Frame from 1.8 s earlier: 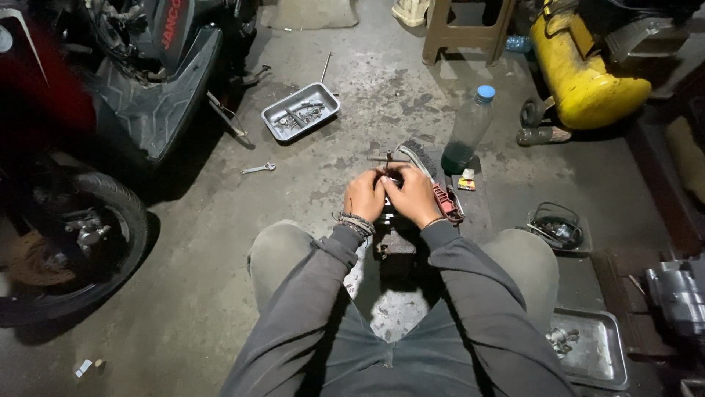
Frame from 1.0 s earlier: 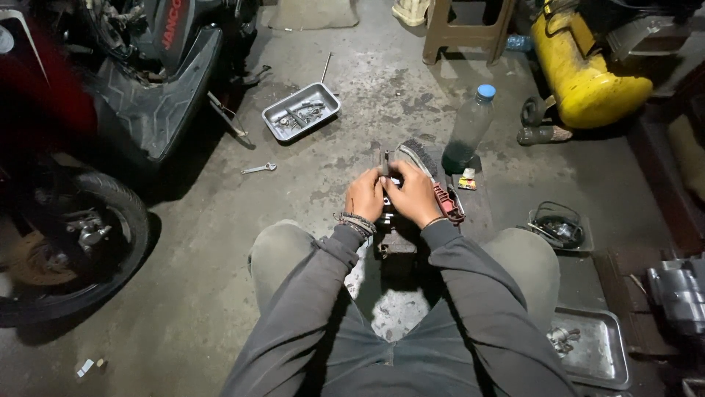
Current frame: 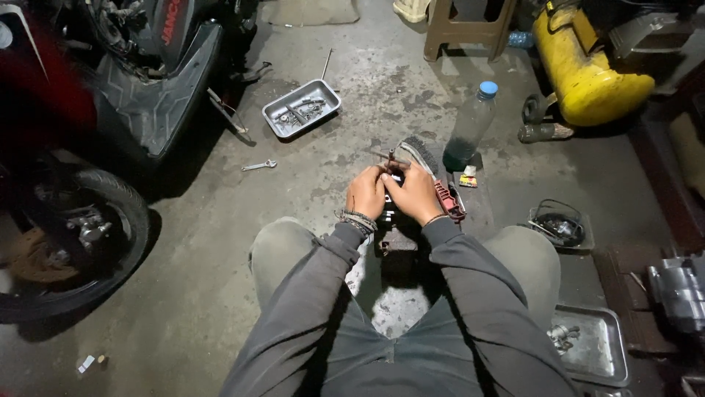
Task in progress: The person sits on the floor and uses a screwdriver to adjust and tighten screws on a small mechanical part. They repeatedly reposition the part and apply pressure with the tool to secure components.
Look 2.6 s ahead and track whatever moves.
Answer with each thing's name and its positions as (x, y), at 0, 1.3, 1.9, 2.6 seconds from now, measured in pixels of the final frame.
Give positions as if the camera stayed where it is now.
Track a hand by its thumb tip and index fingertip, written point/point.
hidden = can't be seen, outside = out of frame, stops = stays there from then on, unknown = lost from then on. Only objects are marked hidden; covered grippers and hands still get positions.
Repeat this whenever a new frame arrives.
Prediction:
right hand: (385, 177)/(388, 171) (400, 157)/(400, 133) (429, 145)/(427, 140) (424, 146)/(421, 146)

